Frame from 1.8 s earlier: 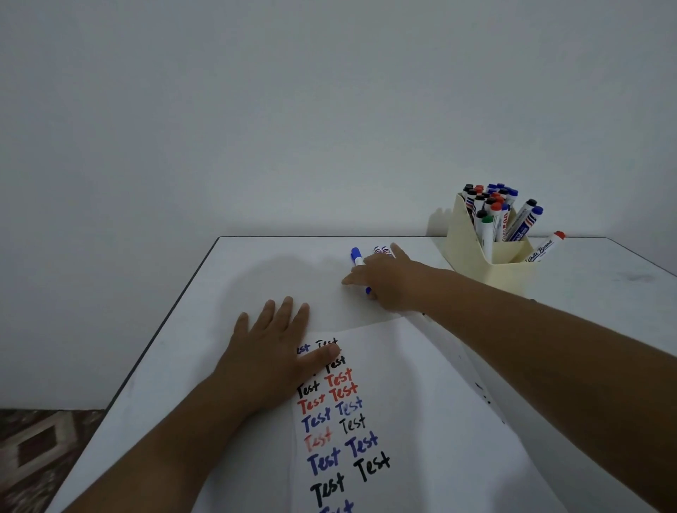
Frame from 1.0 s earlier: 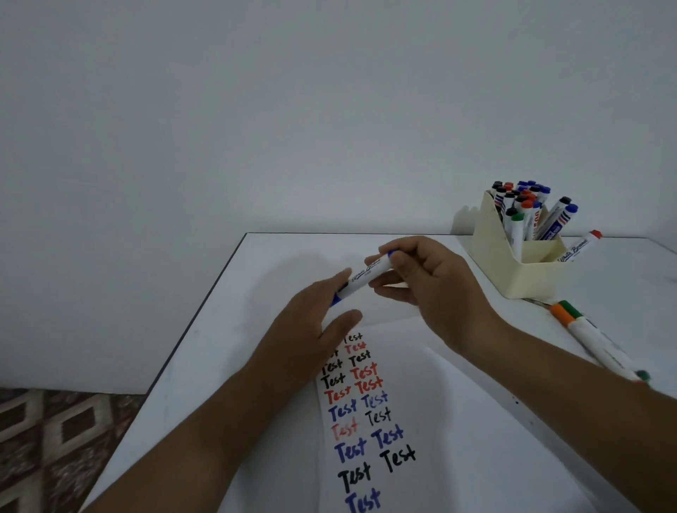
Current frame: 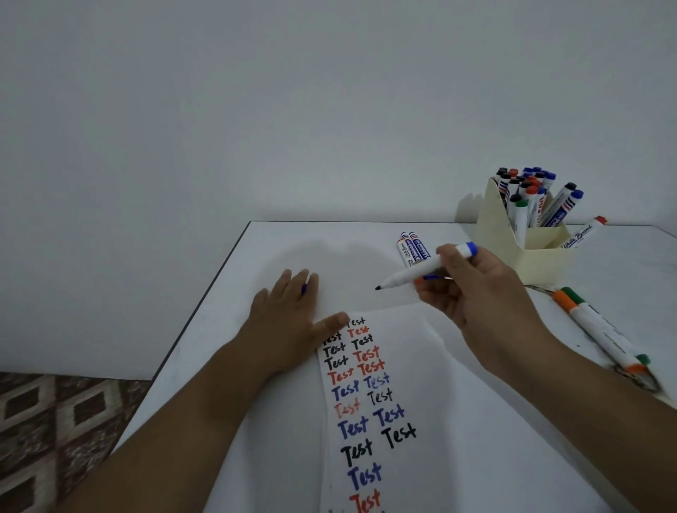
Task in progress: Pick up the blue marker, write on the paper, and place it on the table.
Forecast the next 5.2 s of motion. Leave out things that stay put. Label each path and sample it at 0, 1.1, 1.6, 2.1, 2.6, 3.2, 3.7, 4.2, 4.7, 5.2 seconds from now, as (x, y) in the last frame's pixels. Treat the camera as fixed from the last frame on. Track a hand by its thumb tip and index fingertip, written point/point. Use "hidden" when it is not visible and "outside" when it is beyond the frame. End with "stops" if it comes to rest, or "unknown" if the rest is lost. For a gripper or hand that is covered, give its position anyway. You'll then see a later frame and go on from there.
white marker with blue ends: (426, 267) (455, 418) (450, 425) (461, 421) (462, 413) (465, 408) (467, 399) (459, 360) (452, 344) (438, 348)
wide blue marker cap: (305, 288) (303, 286) (303, 286) (303, 286) (303, 286) (303, 286) (307, 291) (311, 295) (371, 315) (386, 325)
left hand: (345, 312)/(316, 271) (373, 351)/(368, 293) (373, 356)/(368, 300) (373, 356)/(368, 300) (373, 357)/(368, 302) (373, 357)/(368, 301) (342, 301)/(338, 274) (304, 294)/(307, 282) (353, 309)/(371, 302) (368, 315)/(384, 313)
right hand: (446, 247)/(433, 254) (423, 430)/(421, 415) (418, 430)/(417, 419) (408, 421)/(424, 415) (417, 417)/(427, 415) (421, 413)/(433, 411) (419, 401)/(431, 397) (459, 355)/(448, 341) (456, 349)/(434, 328) (453, 354)/(425, 333)

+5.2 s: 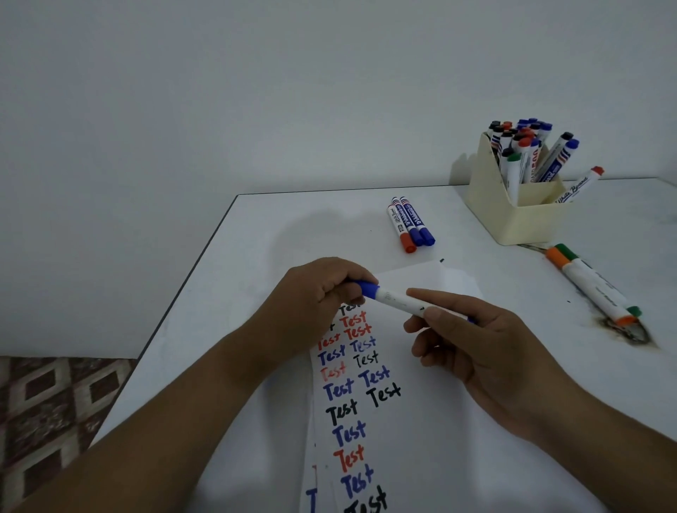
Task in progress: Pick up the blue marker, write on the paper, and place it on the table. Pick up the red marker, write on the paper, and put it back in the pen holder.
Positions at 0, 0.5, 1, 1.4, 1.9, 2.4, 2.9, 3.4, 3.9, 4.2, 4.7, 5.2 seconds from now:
white marker with blue ends: (410, 305) (415, 302) (449, 282) (546, 269) (568, 281) (556, 276) (568, 285) stops
wide blue marker cap: (366, 288) (372, 283) (403, 260) (520, 249) (543, 257) stops
white marker with red ends: (401, 227) (401, 227) (401, 227) (401, 227) (401, 227) (401, 227) (401, 227) (387, 235) (349, 253) (346, 257) (360, 243) (367, 234)
red marker cap: (407, 242) (407, 242) (407, 242) (407, 242) (407, 242) (407, 242) (407, 242) (398, 245) (387, 249) (365, 254) (324, 261) hidden
left hand: (351, 280)/(368, 278) (360, 272)/(372, 276) (356, 298)/(348, 260) (357, 304)/(346, 265) (351, 304)/(346, 267) (355, 303)/(348, 266) (357, 298)/(342, 261) (350, 281)/(335, 248) (320, 262)/(323, 259) (329, 262)/(325, 246) (345, 270)/(341, 233) (342, 252)/(347, 250)
right hand: (433, 312)/(407, 294) (434, 311)/(410, 295) (455, 289)/(444, 284) (556, 265)/(562, 291) (575, 276)/(575, 275) (549, 267)/(550, 260) (431, 243)/(395, 228) (405, 246)/(391, 245) (401, 252)/(386, 241) (362, 263)/(365, 249) (357, 245)/(357, 236) (358, 235)/(352, 237)

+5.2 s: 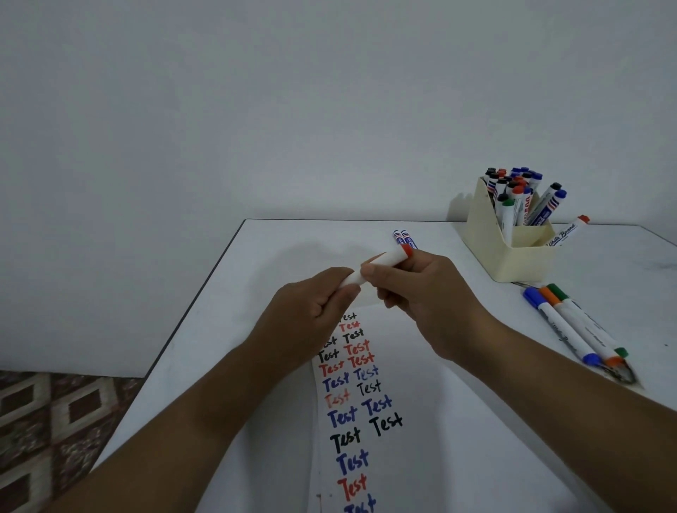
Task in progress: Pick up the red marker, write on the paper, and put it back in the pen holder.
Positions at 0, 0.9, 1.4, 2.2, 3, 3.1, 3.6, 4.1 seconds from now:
white marker with red ends: (374, 267) (422, 315) (444, 379) (434, 404) (436, 401) (432, 401) (447, 385) (441, 401)
left hand: (352, 283)/(355, 280) (332, 312)/(307, 266) (335, 306)/(313, 260) (369, 351)/(369, 302) stops
right hand: (368, 268)/(362, 269) (421, 305)/(413, 305) (419, 409)/(408, 378) (402, 427)/(401, 411) (403, 422)/(407, 415) (399, 420)/(405, 415) (415, 394)/(412, 387) (390, 424)/(404, 424)

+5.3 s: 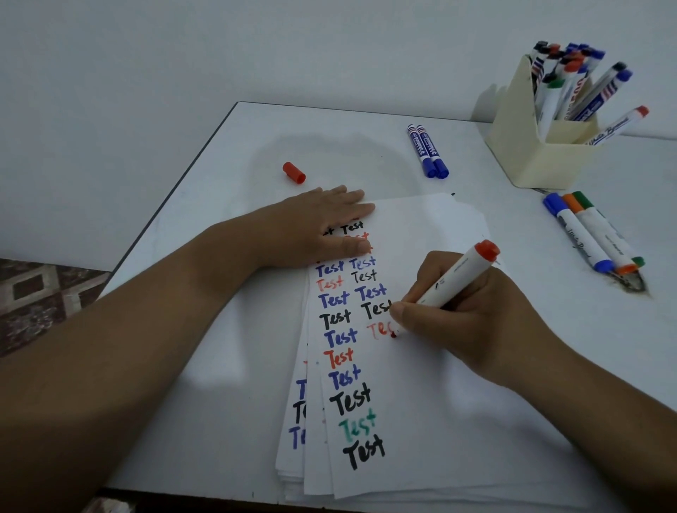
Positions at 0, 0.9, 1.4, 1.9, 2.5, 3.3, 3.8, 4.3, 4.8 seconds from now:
white marker with red ends: (444, 289) (454, 273) (475, 248) (456, 227) (440, 234) (442, 233) (581, 107) (599, 92) (558, 124)
red marker cap: (294, 172) (294, 172) (299, 181) (354, 193) (382, 213) (394, 213) (530, 139) (587, 125) hidden
left hand: (368, 245)/(372, 200) (367, 244)/(372, 202) (290, 183)/(304, 170) (342, 193)/(360, 183) (368, 208)/(387, 205) (390, 214)/(398, 209) (382, 228)/(366, 187) stops
right hand: (390, 307)/(408, 314) (400, 289)/(418, 296) (455, 250)/(445, 237) (469, 232)/(449, 212) (452, 240)/(435, 221) (450, 234)/(436, 214) (597, 94)/(606, 64) (609, 76)/(623, 37) (567, 117)/(591, 74)

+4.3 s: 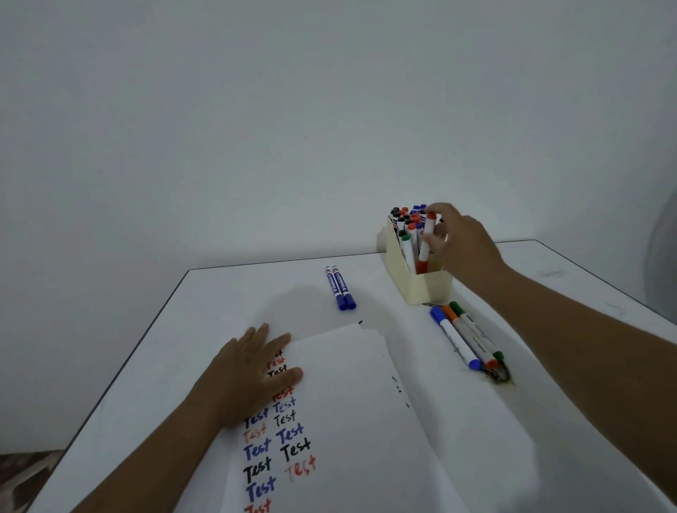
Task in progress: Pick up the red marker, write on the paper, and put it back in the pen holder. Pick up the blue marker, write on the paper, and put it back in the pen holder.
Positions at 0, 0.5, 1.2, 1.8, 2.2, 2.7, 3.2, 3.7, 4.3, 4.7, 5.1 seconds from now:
white marker with red ends: (426, 242) (412, 262) stops
blue-labelled whiteboard marker: (335, 288) (335, 288) (335, 288) (313, 293) (303, 282) (332, 310) (345, 318) (352, 367) (341, 415) (342, 414) (350, 410)
slim dark blue marker cap: (341, 303) (341, 303) (341, 303) hidden hidden hidden (295, 350) (263, 345) (230, 341) stops
left hand: (297, 371)/(288, 331) (298, 369)/(288, 331) (314, 306)/(325, 296) (332, 294)/(309, 291) (290, 293)/(293, 297) (316, 324)/(318, 330) (320, 336)/(330, 325) (252, 338)/(253, 325) (299, 367)/(302, 330) (303, 378)/(306, 339) (303, 380)/(306, 339)
right hand: (427, 233)/(427, 211) (414, 259)/(422, 229) (359, 368)/(359, 332) (369, 365)/(359, 329) (367, 365)/(359, 328) (347, 341)/(360, 301) (352, 298)/(338, 308) (322, 392)/(324, 384) (297, 464)/(307, 445) (295, 462)/(309, 447) (304, 456)/(318, 443)

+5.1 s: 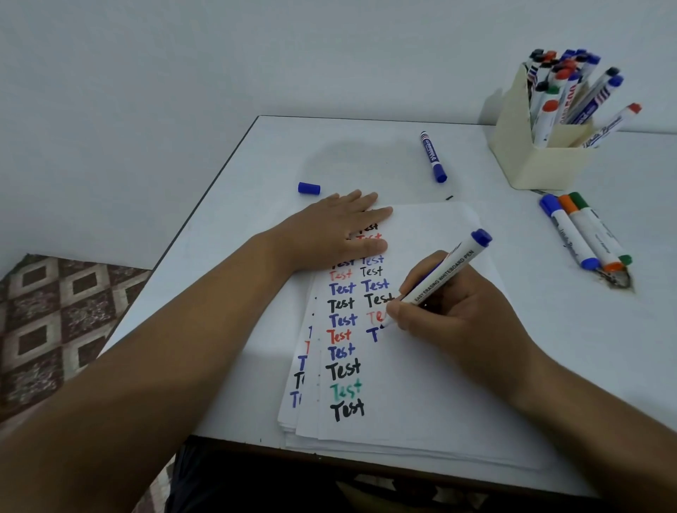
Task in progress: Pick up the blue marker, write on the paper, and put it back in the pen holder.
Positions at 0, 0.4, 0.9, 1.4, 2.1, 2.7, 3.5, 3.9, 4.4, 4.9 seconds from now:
blue-labelled whiteboard marker: (437, 277) (431, 283) (433, 282) (441, 278) (472, 244) (477, 202) (429, 212) (420, 214) (422, 212) (443, 209)
slim dark blue marker cap: (309, 188) (309, 188) (309, 188) (309, 188) (309, 188) (312, 186) (350, 187) (369, 196) (372, 194) (393, 196)
left hand: (383, 242)/(388, 203) (381, 241)/(388, 204) (381, 242)/(387, 204) (381, 243)/(388, 203) (382, 243)/(387, 204) (311, 177)/(320, 160) (332, 186)/(346, 181) (351, 197)/(372, 201) (357, 195)/(374, 200) (387, 227)/(368, 183)
right hand: (388, 305)/(407, 297) (384, 311)/(402, 304) (388, 310)/(408, 305) (394, 304)/(414, 301) (422, 260)/(438, 248) (470, 199)/(472, 194) (437, 220)/(427, 201) (434, 221)/(423, 205) (436, 218)/(423, 202) (446, 221)/(451, 209)

